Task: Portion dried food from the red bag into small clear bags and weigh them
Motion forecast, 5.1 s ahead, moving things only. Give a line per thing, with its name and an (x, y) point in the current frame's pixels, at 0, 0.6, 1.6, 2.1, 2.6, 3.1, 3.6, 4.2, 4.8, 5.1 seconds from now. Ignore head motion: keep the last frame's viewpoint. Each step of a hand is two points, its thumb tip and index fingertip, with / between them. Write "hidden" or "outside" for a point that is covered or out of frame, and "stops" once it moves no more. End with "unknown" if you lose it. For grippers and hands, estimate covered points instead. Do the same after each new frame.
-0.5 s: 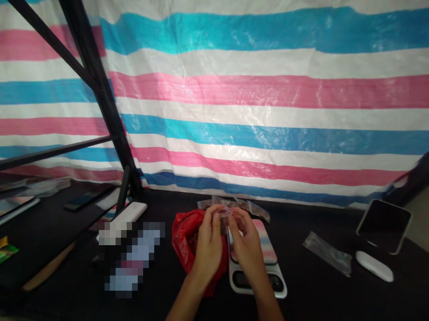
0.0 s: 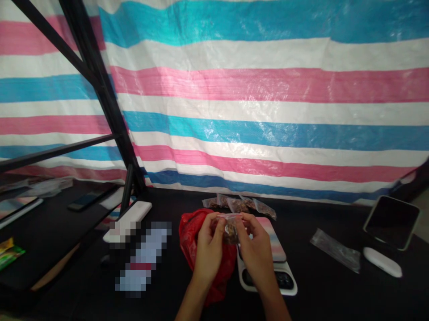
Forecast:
left hand: (223, 217)/(224, 218) (227, 219)/(230, 218) (232, 213)/(231, 213) (229, 213)/(228, 213) (223, 212)/(229, 212) (229, 211)/(230, 210) (222, 216)/(225, 216) (222, 219)/(222, 215) (227, 217)/(230, 219) (233, 220)/(236, 225)

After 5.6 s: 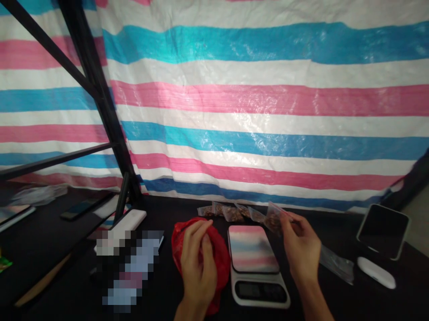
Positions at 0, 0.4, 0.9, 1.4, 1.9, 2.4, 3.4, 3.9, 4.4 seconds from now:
small clear zip bag: (336, 265) (336, 265) (309, 237) (208, 235) (201, 238) (171, 230) (177, 243) (177, 237) (180, 247)
red plastic bag of dried food: (200, 257) (200, 257) (200, 257) (200, 257) (200, 257) (197, 261) (200, 249) (198, 241) (201, 248)
small clear scoop cup: hidden hidden hidden hidden hidden (203, 255) (216, 236) (208, 239) (210, 248)
left hand: (206, 237)/(211, 222) (197, 233)/(203, 224) (201, 232)/(206, 231) (214, 239)/(213, 223) (204, 229)/(210, 223) (185, 227)/(175, 231) (195, 243)/(181, 247) (189, 245)/(183, 234) (196, 250)/(183, 246)
right hand: (279, 212)/(279, 215) (282, 222)/(277, 218) (305, 233)/(305, 225) (210, 235)/(208, 225) (210, 229)/(206, 223) (202, 265)/(192, 249) (225, 244)/(215, 233) (219, 245)/(206, 234) (221, 254)/(211, 244)

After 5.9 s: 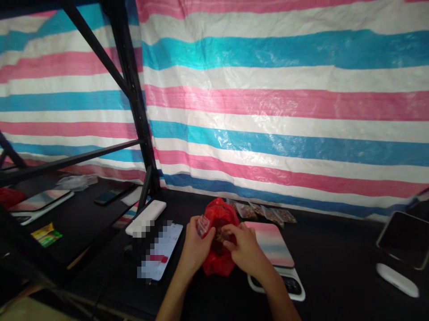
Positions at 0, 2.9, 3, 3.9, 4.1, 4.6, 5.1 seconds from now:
small clear zip bag: (203, 226) (207, 235) (207, 234) (209, 232) (210, 234) (201, 234) (213, 239)
red plastic bag of dried food: (220, 236) (224, 238) (225, 239) (225, 245) (225, 245) (225, 245) (225, 241)
small clear scoop cup: (225, 236) (229, 236) (228, 237) (223, 225) (215, 229) (228, 223) (228, 228)
left hand: (212, 227)/(205, 220) (215, 239)/(213, 233) (216, 236)/(213, 230) (215, 234)/(215, 229) (218, 234)/(216, 227) (204, 229)/(202, 233) (216, 246)/(212, 237)
right hand: (229, 243)/(219, 234) (240, 245)/(229, 232) (239, 247)/(227, 234) (228, 234)/(223, 222) (226, 231)/(213, 226) (234, 227)/(226, 217) (236, 233)/(229, 225)

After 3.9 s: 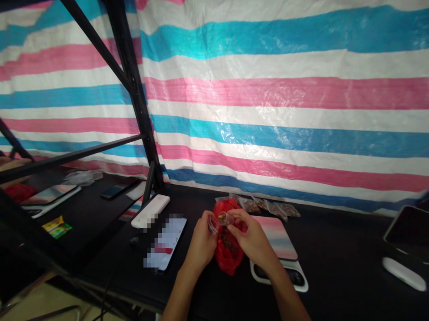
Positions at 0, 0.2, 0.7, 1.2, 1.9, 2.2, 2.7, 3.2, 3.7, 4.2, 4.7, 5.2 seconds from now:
small clear zip bag: (212, 226) (213, 227) (204, 227) (216, 232) (206, 227) (198, 223) (209, 225) (211, 231) (204, 220) (202, 221) (194, 218) (214, 230)
red plastic bag of dried food: (228, 238) (228, 238) (228, 238) (228, 234) (223, 232) (217, 226) (223, 229) (224, 231) (223, 228) (221, 230) (223, 237) (223, 237)
small clear scoop cup: (226, 218) (218, 222) (231, 217) (231, 222) (231, 227) (231, 227) (230, 234) (232, 230) (229, 227) (226, 233) (222, 225) (218, 226)
left hand: (218, 227)/(218, 222) (221, 228)/(219, 220) (207, 222)/(205, 226) (219, 239)/(215, 230) (212, 230)/(206, 216) (204, 219)/(192, 206) (212, 229)/(204, 208) (216, 232)/(205, 212) (215, 223)/(210, 207) (214, 222)/(207, 209) (204, 210)/(195, 208) (217, 229)/(219, 227)
right hand: (231, 227)/(226, 216) (229, 224)/(216, 220) (237, 220)/(229, 211) (239, 226)/(232, 218) (241, 232)/(230, 220) (241, 234)/(231, 223) (235, 239)/(232, 237) (241, 235)/(233, 222) (235, 236)/(229, 226) (235, 242)/(224, 231) (230, 232)/(222, 224) (227, 230)/(216, 223)

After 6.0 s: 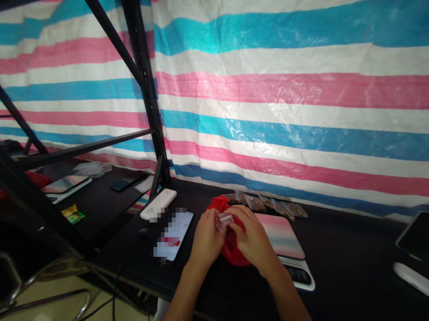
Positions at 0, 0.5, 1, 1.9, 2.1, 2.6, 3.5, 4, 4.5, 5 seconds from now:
small clear zip bag: (219, 225) (212, 229) (206, 222) (216, 224) (218, 225) (216, 235) (208, 228) (208, 228) (211, 222) (219, 224)
red plastic bag of dried food: (231, 234) (231, 234) (226, 223) (231, 232) (231, 232) (231, 232) (228, 227) (227, 227) (230, 226) (232, 222)
small clear scoop cup: (226, 219) (233, 219) (230, 228) (224, 218) (220, 220) (231, 221) (228, 224) (229, 223) (233, 220) (223, 218)
left hand: (221, 223)/(224, 220) (217, 224)/(210, 227) (211, 223)/(207, 216) (220, 224)/(220, 225) (223, 223)/(223, 219) (220, 234)/(213, 231) (215, 221)/(211, 220) (215, 221)/(212, 220) (218, 217)/(213, 216) (226, 221)/(225, 220)
right hand: (234, 222)/(223, 215) (240, 222)/(229, 215) (243, 233)/(228, 221) (234, 222)/(220, 212) (233, 223)/(213, 212) (241, 225)/(225, 213) (235, 233)/(225, 223) (235, 229)/(227, 220) (239, 227)/(231, 216) (234, 221)/(218, 212)

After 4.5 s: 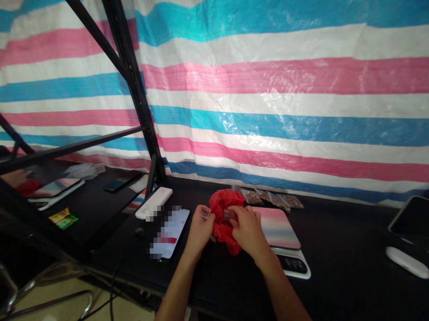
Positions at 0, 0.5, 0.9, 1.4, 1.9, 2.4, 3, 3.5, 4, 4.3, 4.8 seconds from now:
small clear zip bag: (206, 218) (215, 220) (207, 220) (204, 218) (214, 220) (202, 214) (280, 215) (277, 225) (277, 225) (277, 224) (269, 212)
small clear scoop cup: (229, 215) (218, 213) (230, 217) (228, 213) (217, 214) (226, 215) hidden hidden hidden hidden hidden
left hand: (214, 213)/(209, 212) (222, 216)/(221, 216) (213, 219)/(211, 218) (210, 216)/(208, 215) (223, 219)/(220, 215) (206, 197)/(204, 200) (227, 214)/(225, 204) (235, 217)/(241, 217) (240, 214)/(245, 212) (242, 222)/(247, 223) (234, 210)/(236, 208)
right hand: (235, 221)/(227, 211) (230, 216)/(213, 208) (239, 218)/(225, 209) (236, 218)/(227, 208) (229, 214)/(212, 206) (218, 218)/(216, 198) (272, 216)/(268, 207) (303, 201)/(296, 199) (296, 203)/(289, 201) (278, 214)/(274, 209) (265, 215)/(263, 204)

